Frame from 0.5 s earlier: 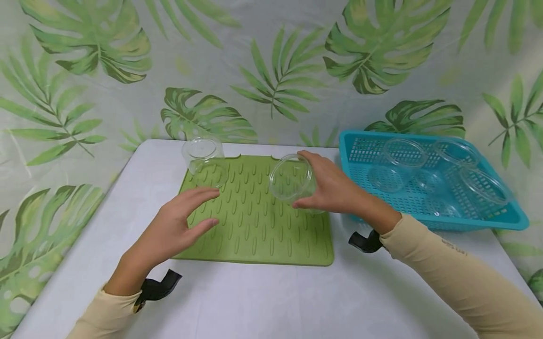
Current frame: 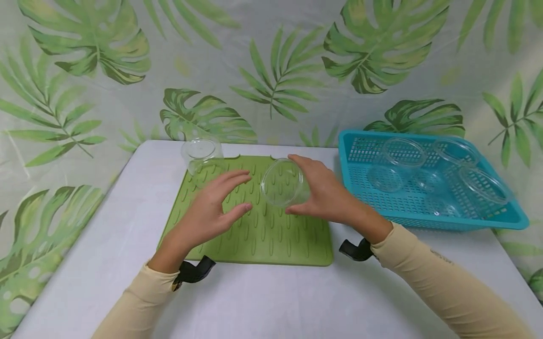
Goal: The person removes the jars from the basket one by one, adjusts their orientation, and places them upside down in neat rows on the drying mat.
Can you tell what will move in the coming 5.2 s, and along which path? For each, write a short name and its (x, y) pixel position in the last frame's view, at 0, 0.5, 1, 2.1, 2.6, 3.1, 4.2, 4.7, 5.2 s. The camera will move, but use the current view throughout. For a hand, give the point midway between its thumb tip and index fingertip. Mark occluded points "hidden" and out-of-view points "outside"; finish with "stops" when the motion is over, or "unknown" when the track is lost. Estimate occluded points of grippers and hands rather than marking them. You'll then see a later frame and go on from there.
clear plastic jar: (288, 186) (285, 186) (279, 189) (276, 199) (276, 200) (278, 199) (291, 181) stops
left hand: (255, 191) (274, 185) (284, 185) (279, 195) (269, 196) (262, 194) (266, 174) stops
right hand: (291, 181) (288, 184) (283, 187) (282, 200) (288, 202) (292, 201) (312, 174) (319, 172) (319, 174)

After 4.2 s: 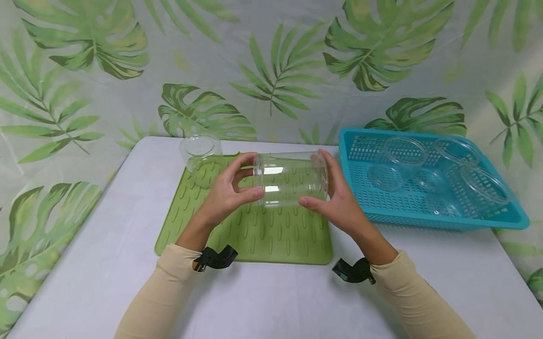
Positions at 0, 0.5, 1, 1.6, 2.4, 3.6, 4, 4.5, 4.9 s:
clear plastic jar: (290, 179) (289, 178) (288, 177) (292, 179) (316, 180) (330, 170) (325, 169) (307, 166) (289, 168)
left hand: (265, 172) (264, 169) (264, 170) (250, 198) (200, 229) (197, 237) unknown
right hand: (312, 173) (319, 171) (319, 172) (323, 173) (341, 174) (342, 162) (334, 161) (314, 154) (294, 157)

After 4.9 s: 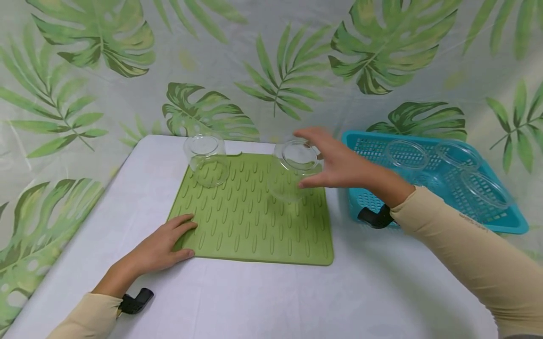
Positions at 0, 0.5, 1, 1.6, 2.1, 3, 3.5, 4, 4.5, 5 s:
clear plastic jar: (294, 169) (280, 164) (265, 163) (261, 161) (258, 162) stops
right hand: (298, 158) (282, 154) (270, 149) (265, 147) (264, 150) (258, 151) (262, 149) (281, 161) (340, 154) (389, 144)

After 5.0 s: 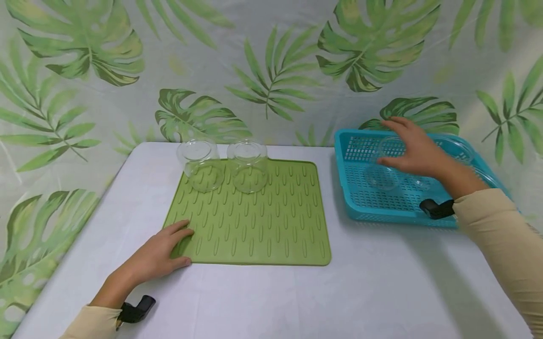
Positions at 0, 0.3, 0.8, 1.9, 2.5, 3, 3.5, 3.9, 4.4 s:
clear plastic jar: (392, 163) (392, 163) (392, 163) hidden (390, 163) (391, 160) (395, 153) (390, 149) (357, 159)
right hand: (379, 141) (394, 145) (399, 149) unknown

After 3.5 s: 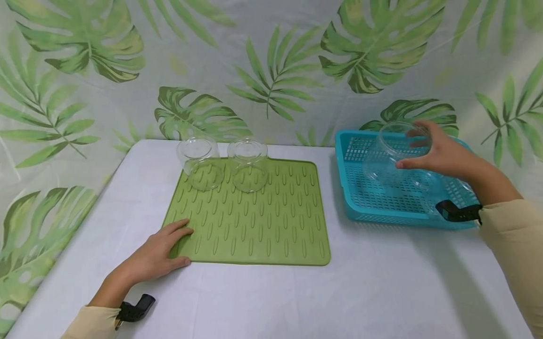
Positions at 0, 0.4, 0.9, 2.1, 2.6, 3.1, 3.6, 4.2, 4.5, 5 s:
clear plastic jar: (396, 154) (393, 150) (361, 159) (304, 204) (298, 212) (290, 210) (283, 210) (279, 210) stops
right hand: (406, 141) (401, 138) (371, 150) (310, 198) (302, 206) (296, 209) (286, 209) (281, 211) (280, 214) (287, 215)

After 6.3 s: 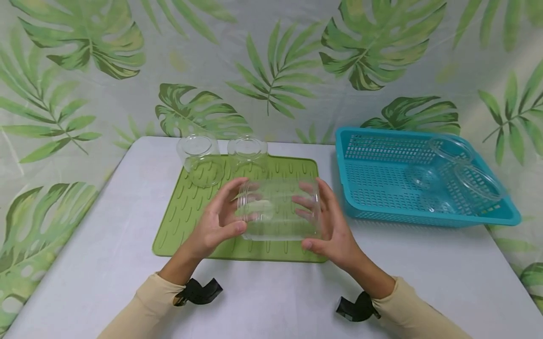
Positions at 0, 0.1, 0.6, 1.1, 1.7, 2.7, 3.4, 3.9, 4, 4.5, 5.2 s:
clear plastic jar: (279, 209) (279, 208) (281, 208) (287, 205) (319, 195) (338, 170) (335, 167) (332, 166) (329, 167) (317, 161) (310, 158)
left hand: (254, 199) (255, 199) (256, 203) (249, 210) (212, 217) (186, 227) (188, 235) stops
right hand: (311, 206) (313, 204) (313, 203) (321, 200) (347, 191) (353, 163) (350, 159) (344, 159) (341, 158) (329, 151) (317, 145)

